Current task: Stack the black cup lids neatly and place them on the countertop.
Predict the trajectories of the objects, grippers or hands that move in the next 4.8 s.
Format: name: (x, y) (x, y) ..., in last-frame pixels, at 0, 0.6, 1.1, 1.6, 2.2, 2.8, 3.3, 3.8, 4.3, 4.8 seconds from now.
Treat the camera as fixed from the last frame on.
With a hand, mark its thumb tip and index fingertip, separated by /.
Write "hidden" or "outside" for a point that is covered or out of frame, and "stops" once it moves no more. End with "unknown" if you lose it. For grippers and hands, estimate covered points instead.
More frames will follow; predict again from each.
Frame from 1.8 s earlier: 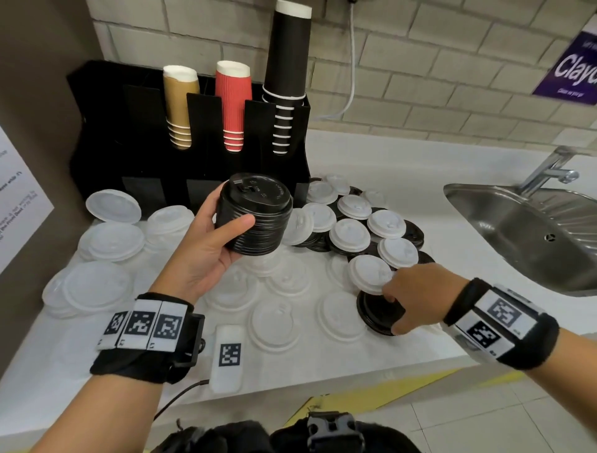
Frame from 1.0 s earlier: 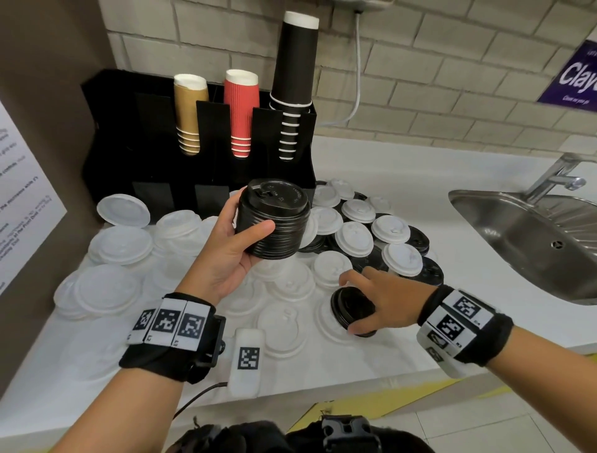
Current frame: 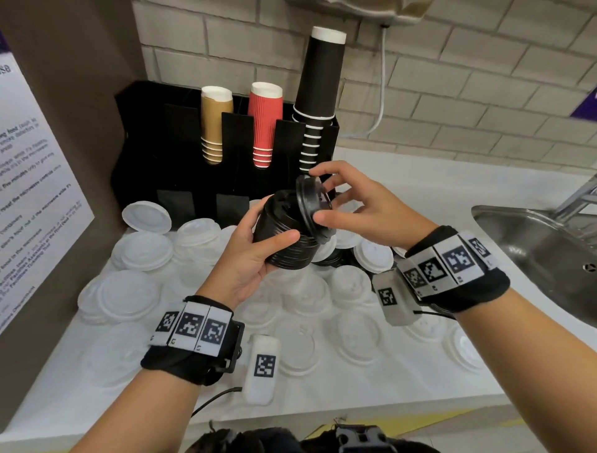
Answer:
stack of black cup lids: (285, 231) (300, 238) (297, 236) (296, 233) (252, 215) (243, 214) (242, 214) (256, 216) (279, 222) (296, 230)
black cup lid: hidden hidden hidden hidden hidden (330, 253) (330, 253) (334, 236) (315, 190) (313, 202)
left hand: (294, 235)/(283, 197) (304, 244)/(295, 203) (300, 242)/(291, 200) (299, 244)/(289, 199) (262, 229)/(240, 188) (243, 225)/(229, 188) (243, 223)/(227, 189) (259, 223)/(242, 189) (282, 230)/(264, 193) (301, 237)/(286, 199)
right hand: (314, 212)/(312, 174) (312, 222)/(295, 187) (305, 221)/(290, 186) (306, 222)/(288, 183) (328, 236)/(321, 229) (319, 239)/(311, 216) (326, 267)/(329, 231) (334, 249)/(333, 212) (316, 200)/(313, 170) (311, 215)/(296, 183)

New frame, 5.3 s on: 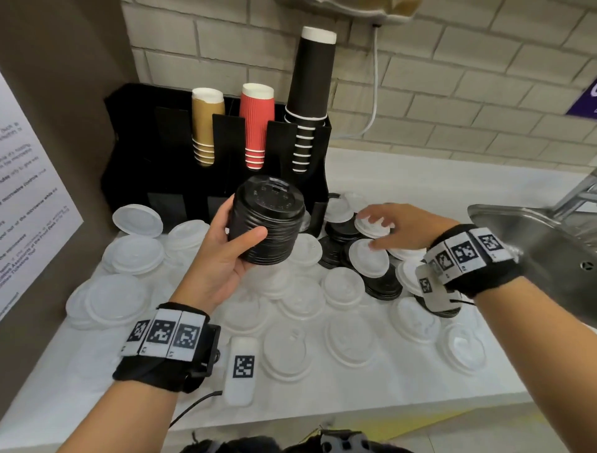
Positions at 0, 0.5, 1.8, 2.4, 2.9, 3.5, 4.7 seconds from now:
stack of black cup lids: (267, 219) (262, 219) (280, 232) (286, 230) (281, 218) (290, 212) (273, 217)
black cup lid: (383, 283) (383, 283) hidden hidden (376, 277) (356, 225) (275, 185)
white cup lid: (368, 258) (341, 258) (316, 286) stops
left hand: (264, 231)/(251, 195) (257, 230)/(248, 193) (281, 242)/(269, 202) (286, 241)/(271, 202) (282, 246)/(264, 199) (297, 237)/(282, 195) (280, 240)/(265, 194)
right hand: (368, 242)/(356, 217) (345, 282)/(325, 238) (291, 228)/(279, 176) (292, 226)/(273, 169) (380, 296)/(359, 254) (360, 236)/(351, 204) (277, 200)/(260, 159)

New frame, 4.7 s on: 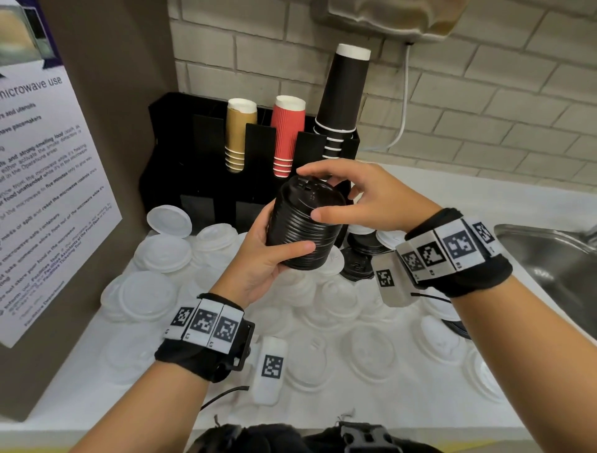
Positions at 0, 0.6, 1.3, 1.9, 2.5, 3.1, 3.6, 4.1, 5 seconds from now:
stack of black cup lids: (304, 225) (290, 219) (306, 216) (333, 230) (339, 223) (340, 221) (331, 220) (341, 227) (354, 236)
black cup lid: (356, 264) (355, 263) (367, 220) (351, 201) hidden hidden hidden hidden hidden
black cup lid: hidden hidden hidden hidden (487, 273) (487, 273) (478, 276) (501, 224) (432, 214)
white cup lid: hidden hidden hidden hidden (438, 266) (412, 265) (406, 271) stops
left hand: (311, 248)/(296, 202) (294, 243)/(280, 199) (314, 241)/(296, 199) (342, 257)/(322, 208) (345, 250)/(327, 207) (345, 245)/(328, 205) (336, 244)/(318, 204) (347, 251)/(327, 210) (361, 262)/(342, 215)
right hand: (312, 208)/(298, 168) (341, 277)/(345, 249) (363, 217)/(357, 201) (351, 208)/(341, 185) (411, 190)/(404, 176) (419, 265)/(419, 242) (433, 275)/(444, 254) (398, 199)/(401, 182) (367, 215)/(360, 176)

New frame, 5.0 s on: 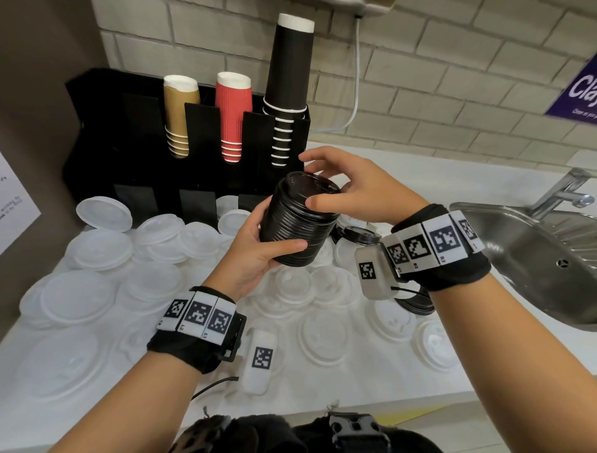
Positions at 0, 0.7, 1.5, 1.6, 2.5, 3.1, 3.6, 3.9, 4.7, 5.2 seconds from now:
stack of black cup lids: (298, 220) (302, 209) (279, 204) (283, 205) (296, 215) (298, 205) (298, 209) (296, 209) (291, 217) (290, 209)
black cup lid: (312, 191) (309, 174) hidden hidden hidden hidden hidden hidden hidden hidden
black cup lid: (359, 234) (359, 234) (356, 221) (345, 203) (307, 184) hidden hidden hidden hidden hidden
black cup lid: (416, 301) (416, 301) (416, 301) (416, 301) (416, 301) (416, 301) (431, 292) (431, 248) (305, 181) (297, 173)
left hand: (303, 247)/(288, 199) (303, 237)/(289, 193) (283, 231)/(267, 187) (286, 231)/(269, 188) (298, 244)/(283, 197) (299, 236)/(284, 190) (300, 238)/(285, 194) (296, 239)/(282, 193) (293, 249)/(278, 199) (290, 242)/(274, 195)
right hand: (306, 198)/(299, 157) (308, 195)/(302, 149) (342, 214)/(357, 202) (337, 189)/(343, 183) (301, 191)/(297, 146) (394, 246)/(395, 223) (427, 304)/(412, 261) (431, 258)/(434, 223) (307, 187)/(300, 158) (301, 189)/(294, 157)

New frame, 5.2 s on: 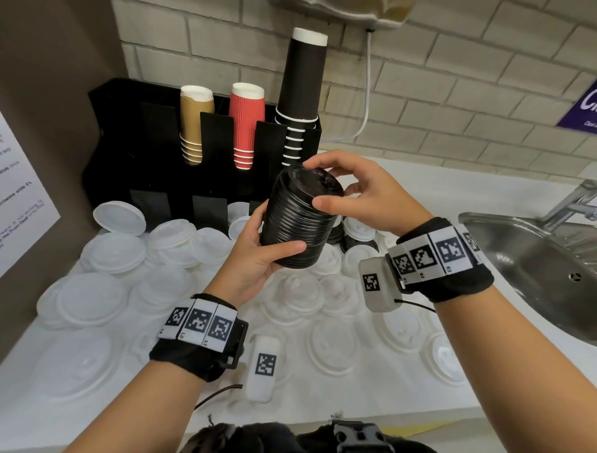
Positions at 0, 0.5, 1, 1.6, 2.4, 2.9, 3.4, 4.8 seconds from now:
stack of black cup lids: (301, 217) (273, 195) (256, 186) (257, 187) (275, 204) (282, 210) (284, 205) (276, 201)
black cup lid: hidden (325, 231) (323, 228) (319, 226) (311, 174) (299, 175) (292, 168) hidden
left hand: (302, 250)/(286, 202) (276, 224)/(260, 184) (260, 215)/(241, 176) (262, 217)/(241, 176) (278, 232)/(258, 191) (288, 239)/(269, 196) (286, 237)/(268, 195) (276, 233)/(258, 192)
right hand: (314, 198)/(308, 166) (338, 221)/(330, 220) (319, 236)/(326, 206) (315, 232)/(319, 205) (317, 176)/(316, 159) (303, 182)/(298, 166) (313, 171)/(307, 151) (349, 181)/(359, 157)

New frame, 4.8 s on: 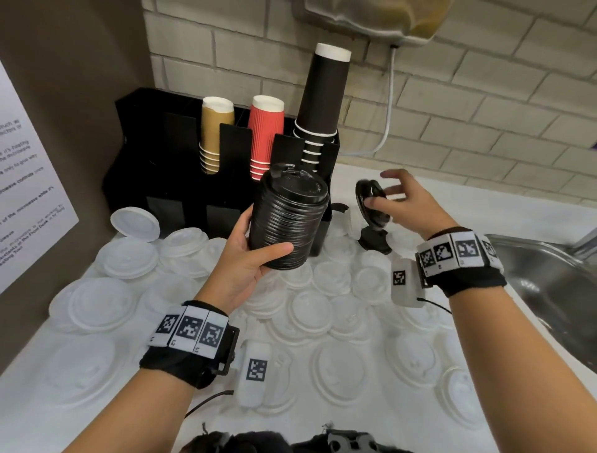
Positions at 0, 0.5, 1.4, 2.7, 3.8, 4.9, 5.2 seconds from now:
stack of black cup lids: (289, 217) (299, 222) (278, 193) (286, 195) (287, 192) (258, 171) (257, 172)
black cup lid: (371, 203) (320, 184) hidden hidden hidden hidden hidden
black cup lid: (374, 240) (374, 240) (374, 240) (336, 151) (295, 151) hidden hidden
left hand: (288, 250)/(272, 206) (301, 259)/(283, 209) (281, 229)/(261, 187) (288, 229)/(268, 191) (286, 230)/(268, 188) (264, 206)/(241, 171) (261, 209)/(239, 173)
right hand: (366, 200)/(378, 175) (320, 189)/(324, 148) (365, 217)/(370, 214) (334, 156)/(339, 129) (313, 134)/(305, 117) (324, 221)/(330, 205) (329, 213)/(338, 198)

